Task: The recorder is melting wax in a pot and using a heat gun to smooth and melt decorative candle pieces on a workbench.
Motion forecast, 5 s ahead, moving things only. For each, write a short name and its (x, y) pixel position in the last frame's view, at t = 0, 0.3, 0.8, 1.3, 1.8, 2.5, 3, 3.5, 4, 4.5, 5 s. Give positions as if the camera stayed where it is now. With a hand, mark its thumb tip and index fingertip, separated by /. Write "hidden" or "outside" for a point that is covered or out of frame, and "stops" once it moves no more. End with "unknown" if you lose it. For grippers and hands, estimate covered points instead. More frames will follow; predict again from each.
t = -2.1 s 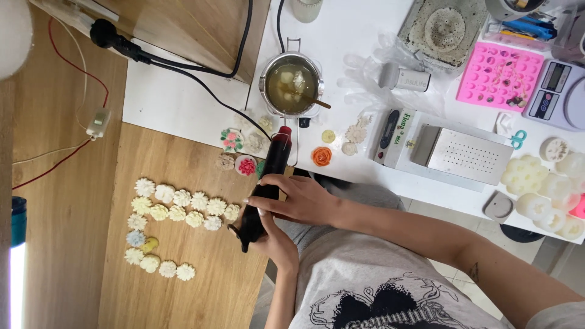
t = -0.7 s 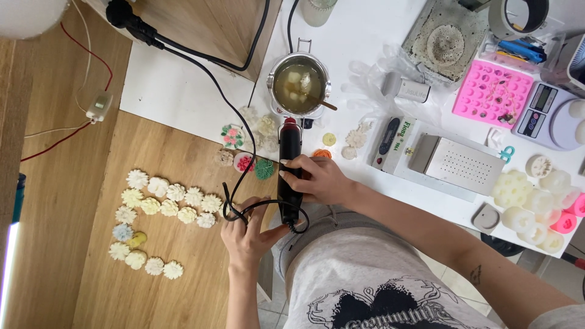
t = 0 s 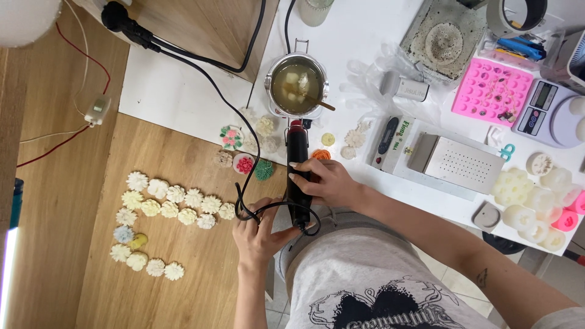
black heat gun with red nozzle: (297, 174) (297, 171) (302, 172) (307, 171) (307, 169) (310, 168) (337, 163) (368, 152) (377, 139) (380, 124) (374, 119)
left hand: (301, 218)/(277, 200) (302, 218)/(277, 200) (306, 217)/(283, 199) (312, 219)/(288, 197) (311, 217)/(287, 197) (317, 218)/(293, 195) (342, 225)/(322, 200) (327, 218)/(302, 190) (329, 212)/(306, 184) (361, 198)/(350, 171) (355, 191)/(343, 164)
right hand: (302, 195)/(292, 177) (302, 195)/(292, 176) (307, 195)/(297, 176) (312, 191)/(302, 174) (309, 192)/(303, 173) (312, 183)/(308, 168) (330, 187)/(343, 166) (355, 160)/(383, 146) (360, 144)/(393, 133) (398, 123)/(392, 129) (396, 119)/(390, 129)

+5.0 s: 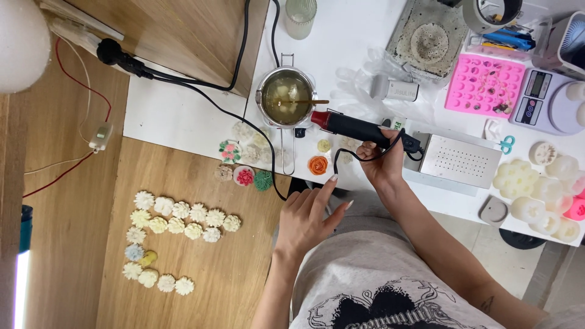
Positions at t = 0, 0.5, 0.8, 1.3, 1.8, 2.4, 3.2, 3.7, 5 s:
black heat gun with red nozzle: (365, 131) (364, 133) (363, 131) (364, 132) (364, 131) (377, 120) (373, 119) (374, 114) (361, 141)
left hand: (346, 201)/(331, 176) (345, 201)/(328, 176) (301, 180)/(304, 179) (289, 165)/(282, 172) (296, 165)/(297, 178) (302, 164)/(303, 177) stops
right hand: (385, 129)/(381, 139) (384, 132)/(382, 139) (384, 131)/(379, 138) (383, 132)/(380, 138) (386, 131)/(382, 138) (391, 124)/(389, 133) (385, 124)/(386, 132) (386, 118)/(387, 126) (353, 146)/(378, 136)

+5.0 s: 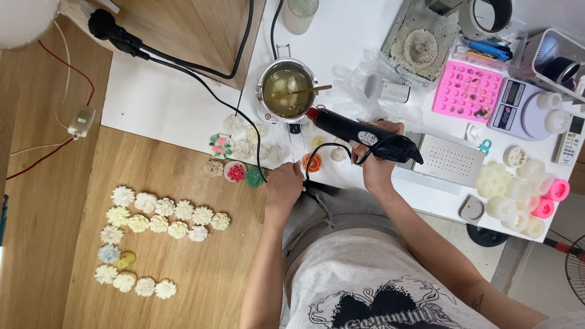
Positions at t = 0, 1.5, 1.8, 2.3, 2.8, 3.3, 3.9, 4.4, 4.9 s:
black heat gun with red nozzle: (362, 135) (354, 141) (352, 142) (352, 142) (352, 143) (348, 144) (343, 143) stops
right hand: (354, 140)/(379, 131) (344, 147)/(369, 136) (342, 149)/(364, 137) (342, 150)/(364, 136) (343, 153)/(366, 138) (337, 153)/(362, 139) (332, 151)/(354, 135) stops

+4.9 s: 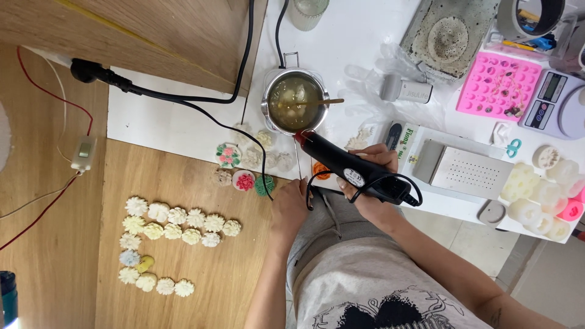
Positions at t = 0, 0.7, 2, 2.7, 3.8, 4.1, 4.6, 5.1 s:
black heat gun with red nozzle: (353, 168) (366, 159) (318, 107) (307, 53) (227, 229) (214, 225) (152, 126) (129, 104)
steel wax melting pot: (295, 101) (292, 107) (275, 120) stops
left hand: (306, 181)/(300, 194) (302, 180)/(297, 190) (279, 189)/(278, 198) (270, 173)/(272, 176) (186, 205)/(220, 183) (185, 205)/(208, 190) (123, 127)/(136, 121) (114, 98)/(130, 100)
right hand: (340, 174)/(366, 160) (352, 164)/(383, 153) (303, 121)/(329, 98) (287, 69)/(306, 45) (235, 312)/(215, 272) (234, 291)/(210, 246) (269, 251)/(252, 220) (304, 231)/(301, 212)

